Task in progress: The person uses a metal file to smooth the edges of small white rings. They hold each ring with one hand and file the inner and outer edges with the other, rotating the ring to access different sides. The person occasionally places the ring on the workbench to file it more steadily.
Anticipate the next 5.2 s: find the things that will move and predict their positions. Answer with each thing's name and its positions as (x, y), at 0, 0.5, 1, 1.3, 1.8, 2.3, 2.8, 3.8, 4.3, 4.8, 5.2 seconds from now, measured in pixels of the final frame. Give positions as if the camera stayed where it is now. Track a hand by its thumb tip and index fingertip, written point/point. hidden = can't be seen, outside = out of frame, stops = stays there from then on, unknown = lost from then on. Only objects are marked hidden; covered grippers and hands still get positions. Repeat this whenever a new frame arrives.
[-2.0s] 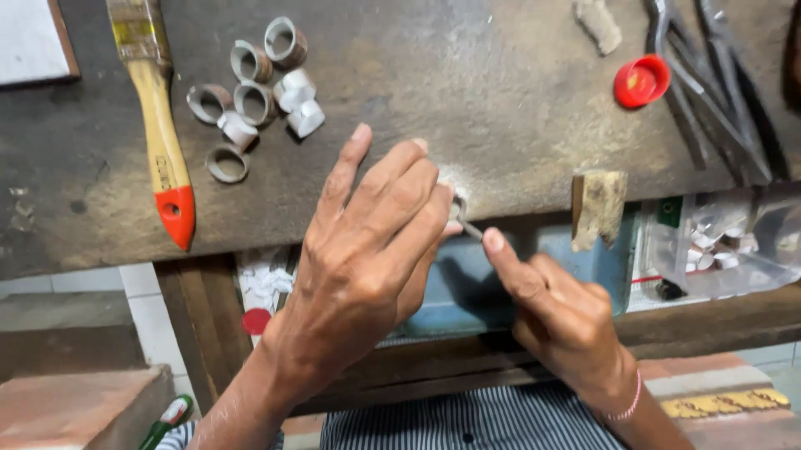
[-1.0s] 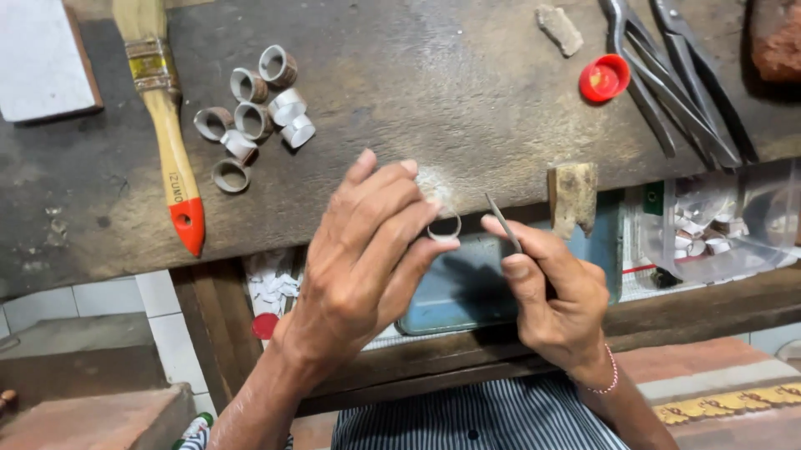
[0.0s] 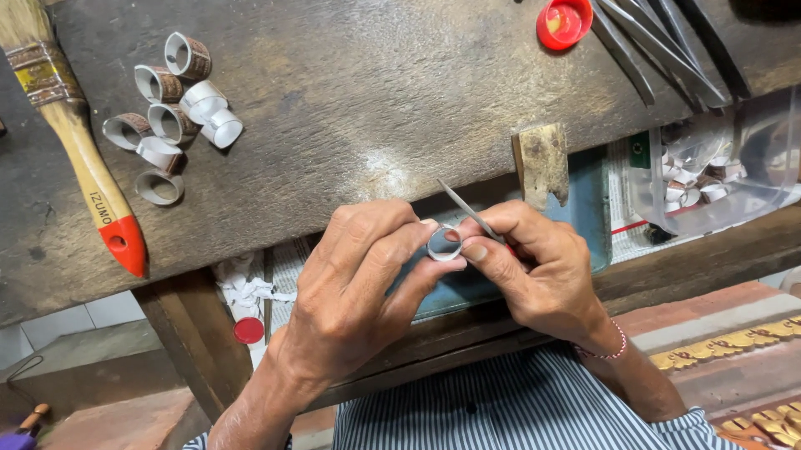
small white ring: (444, 243) (450, 246) (465, 249) (462, 246) (462, 246) (449, 227) (538, 124) (527, 120) (533, 115) (540, 118) (543, 119)
thin metal file: (476, 217) (477, 226) (481, 230) (477, 223) (478, 234) (499, 234) (595, 164) (560, 166) (559, 165) (559, 159) (560, 157)
left hand: (450, 252)/(430, 234) (458, 257)/(438, 235) (469, 272)/(455, 226) (467, 270)/(457, 226) (468, 273)/(455, 231) (460, 248)/(440, 211) (538, 140)/(550, 103) (542, 133)/(533, 102) (550, 127)/(538, 113) (554, 128)/(537, 124) (557, 131)/(542, 114)
right hand: (470, 246)/(467, 235) (477, 253)/(475, 256) (485, 253)/(483, 252) (483, 247)/(476, 243) (482, 256)/(479, 249) (519, 255)/(484, 238) (610, 211)/(623, 170) (627, 211)/(596, 177) (639, 191)/(594, 172) (622, 181)/(593, 162) (650, 172)/(594, 161)

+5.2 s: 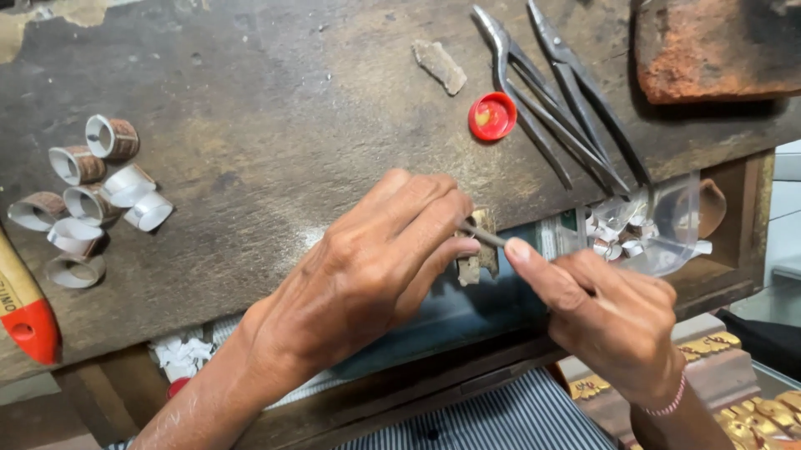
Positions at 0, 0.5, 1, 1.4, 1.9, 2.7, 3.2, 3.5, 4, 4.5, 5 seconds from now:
right hand: (568, 256)/(518, 246) (542, 251)/(510, 240) (569, 247)/(519, 242) (560, 246)/(519, 242) (544, 241)/(512, 234) (552, 241)/(517, 229) (558, 242)/(528, 231) (558, 241)/(514, 228) (566, 244)/(520, 235) (570, 244)/(524, 241) (580, 265)/(527, 250)

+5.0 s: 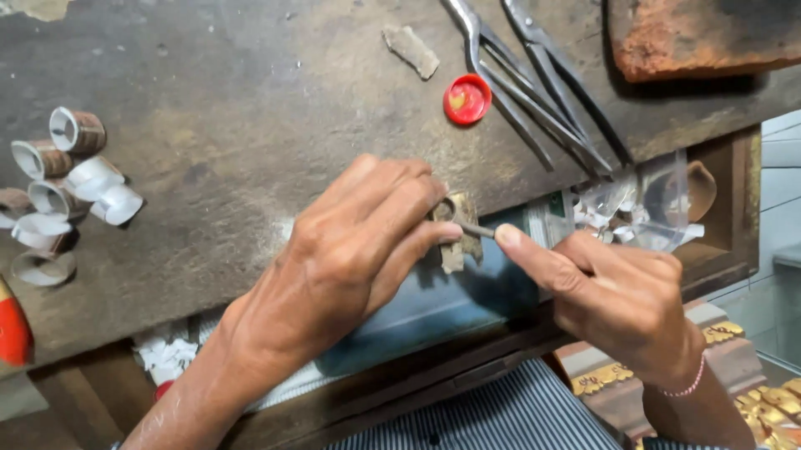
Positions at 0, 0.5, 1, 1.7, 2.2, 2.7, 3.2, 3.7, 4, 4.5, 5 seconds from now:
small white ring: (442, 211) (442, 234) (440, 297) (438, 291) (432, 297) (436, 303) (442, 312) (437, 297) (429, 296) stops
thin metal file: (482, 231) (500, 240) (469, 270) (467, 274) (474, 288) (458, 285) (465, 291) (449, 304) (426, 292) (476, 246) (470, 249)
left hand: (458, 229)/(441, 200) (460, 272)/(448, 214) (442, 330)/(442, 275) (438, 318)/(441, 274) (422, 326)/(437, 257) (416, 320)/(431, 304) (420, 324)/(437, 306) (439, 336)/(443, 274) (434, 326)/(441, 274) (441, 320)/(439, 266) (441, 319)/(438, 263)
right hand: (562, 247)/(507, 234) (521, 270)/(529, 237) (465, 290)/(462, 276) (461, 291)/(459, 278) (462, 303)/(469, 282) (458, 303)/(461, 274) (463, 304)/(463, 281) (448, 305)/(466, 297) (436, 313)/(457, 289) (494, 276)/(490, 257) (488, 279)/(485, 259)

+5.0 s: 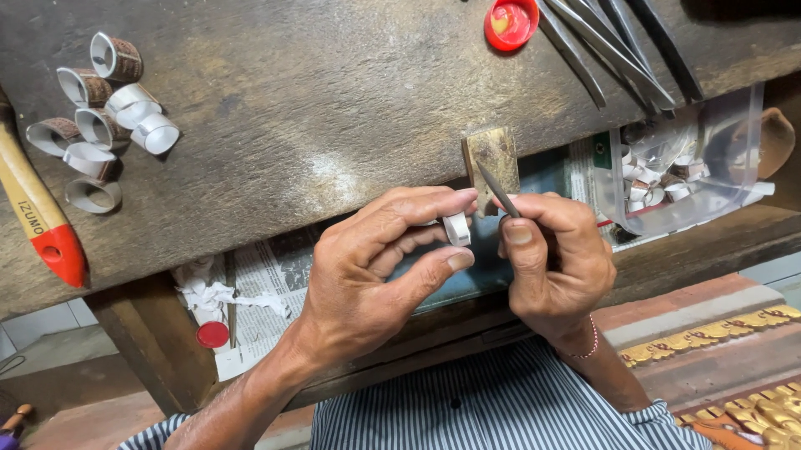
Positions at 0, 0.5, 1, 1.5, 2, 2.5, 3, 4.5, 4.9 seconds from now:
small white ring: (457, 229) (459, 236) (468, 237) (469, 235) (469, 241) (464, 238) (465, 239) (416, 208) (325, 209)
thin metal file: (501, 193) (493, 228) (497, 224) (488, 222) (480, 224) (477, 211) (472, 210) (473, 212) (450, 216)
left hand: (468, 258)/(467, 199) (471, 265)/(456, 218) (462, 258)/(465, 216) (468, 266)/(457, 224) (473, 268)/(466, 224) (470, 265)/(459, 222) (476, 273)/(465, 223) (432, 236)/(411, 186) (306, 223)/(324, 185)
right hand: (519, 222)/(517, 204) (488, 247)/(497, 224) (498, 248)/(504, 222) (493, 244)/(502, 217) (490, 241)/(494, 218) (493, 234)/(497, 212) (492, 236)/(492, 212) (491, 236)/(495, 214) (478, 247)/(476, 211)

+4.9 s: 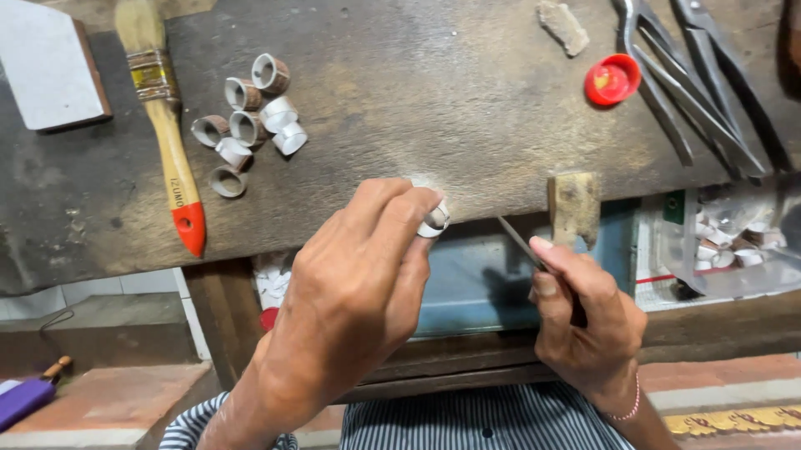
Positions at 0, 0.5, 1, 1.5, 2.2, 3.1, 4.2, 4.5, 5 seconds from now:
thin metal file: (523, 245) (458, 239) (456, 235) (456, 238) (459, 239) (455, 228) (461, 224) stops
left hand: (413, 231)/(437, 201) (396, 228)/(431, 197) (437, 224)/(427, 198) stops
right hand: (547, 278)/(550, 244) (500, 279)/(480, 257) (515, 276)/(480, 247) (530, 285)/(480, 253) (525, 286)/(482, 252) (534, 271)/(482, 239) (542, 263)/(485, 230) (539, 275)/(486, 239) (529, 263)/(484, 233)

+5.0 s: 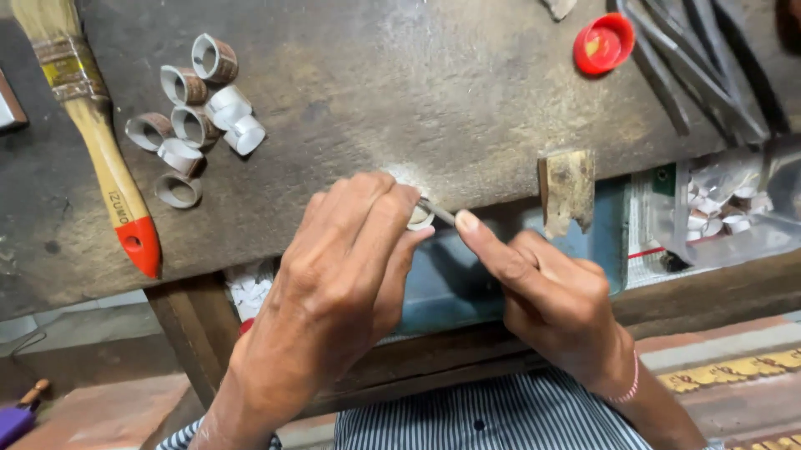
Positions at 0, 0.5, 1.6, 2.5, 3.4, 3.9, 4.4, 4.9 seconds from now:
thin metal file: (443, 215) (449, 227) (451, 234) (447, 220) (447, 217) (442, 215) (442, 211) (447, 232)
left hand: (418, 223)/(416, 199) (424, 226)/(413, 197) (415, 217)/(406, 211) (414, 216)/(401, 221) (417, 218)/(400, 223) (415, 224)/(400, 223) (411, 219)/(401, 222) (417, 220)/(395, 235)
right hand: (519, 251)/(470, 224) (513, 265)/(475, 242) (527, 274)/(476, 247) (523, 262)/(474, 229) (519, 263)/(473, 229) (524, 258)/(471, 227) (531, 259)/(468, 224) (522, 277)/(474, 250)

